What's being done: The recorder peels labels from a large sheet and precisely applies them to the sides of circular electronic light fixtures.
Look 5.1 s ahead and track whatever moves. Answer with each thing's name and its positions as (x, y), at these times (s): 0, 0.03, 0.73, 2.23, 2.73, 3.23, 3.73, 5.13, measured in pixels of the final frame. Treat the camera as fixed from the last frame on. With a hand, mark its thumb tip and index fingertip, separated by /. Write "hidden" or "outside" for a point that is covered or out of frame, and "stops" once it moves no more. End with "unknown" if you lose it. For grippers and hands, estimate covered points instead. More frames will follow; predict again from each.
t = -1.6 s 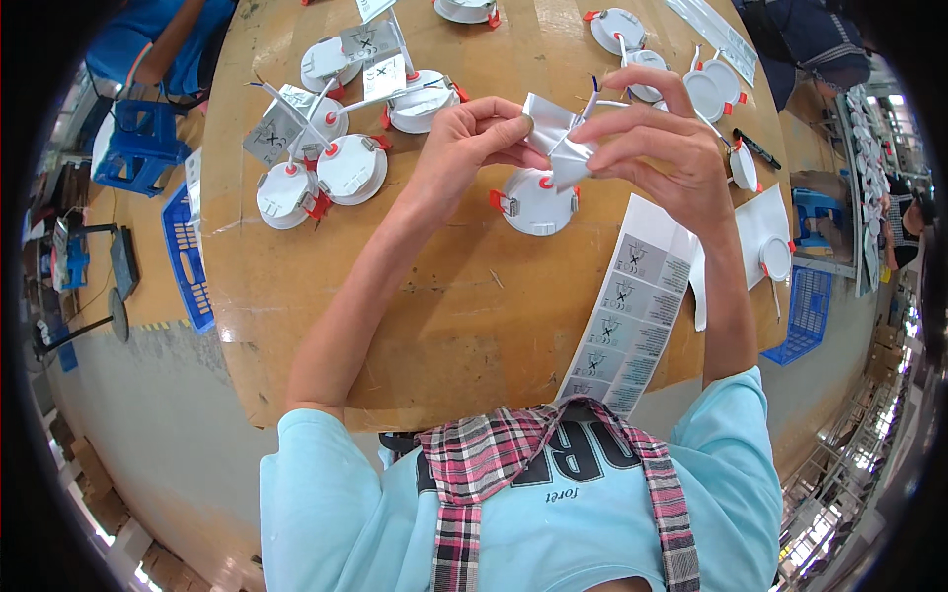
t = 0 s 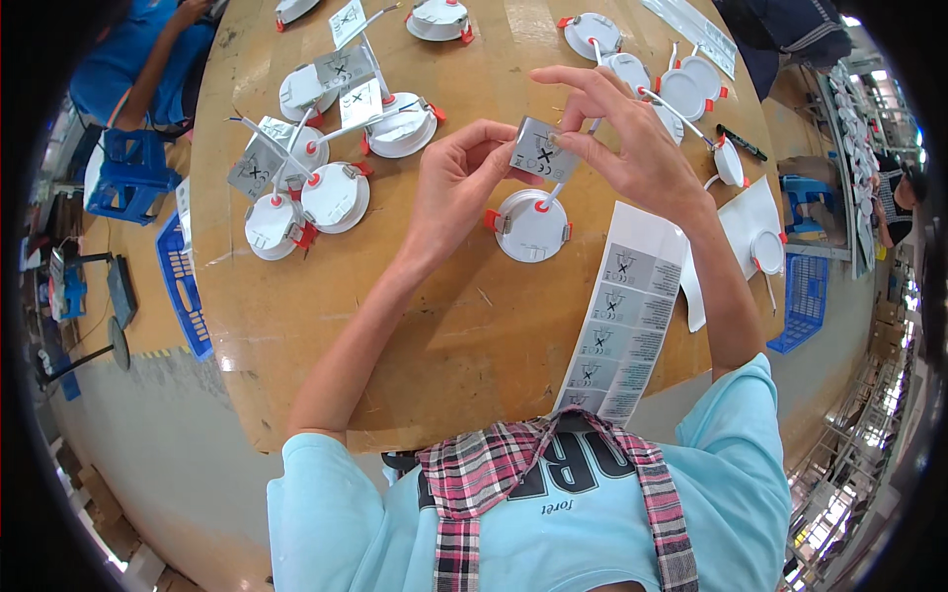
left hand: (520, 144)/(530, 142) (520, 144)/(529, 142) (519, 145)/(532, 143) (502, 139)/(520, 136) (511, 141)/(530, 135) (516, 145)/(532, 135) (514, 145)/(530, 135) (480, 120)/(525, 131)

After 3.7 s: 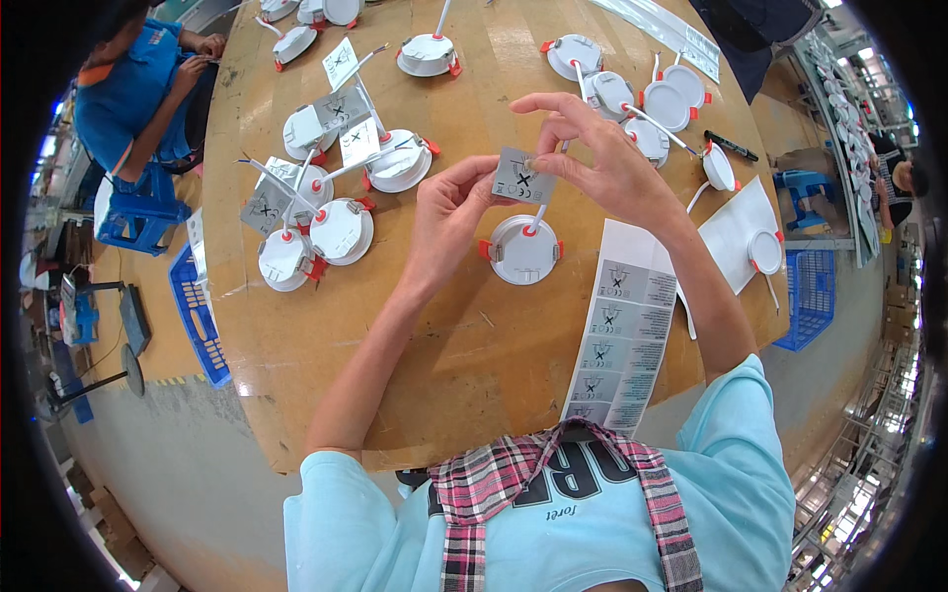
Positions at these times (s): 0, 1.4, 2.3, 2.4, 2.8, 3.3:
round white downlight with red clips and cable: (521, 250) (523, 252) (516, 258) (509, 258) (502, 267) (491, 286)
silver printed label: (523, 178) (527, 176) (513, 183) (507, 181) (507, 193) (475, 206)
left hand: (502, 174)/(518, 163) (468, 153)/(514, 159) (490, 169)/(509, 175) (487, 170)/(504, 177) (481, 182)/(494, 187) (453, 199)/(469, 207)
right hand: (536, 162)/(518, 112) (540, 161)/(520, 113) (527, 169)/(522, 136) (523, 171)/(519, 143) (526, 181)/(518, 163) (536, 166)/(540, 138)

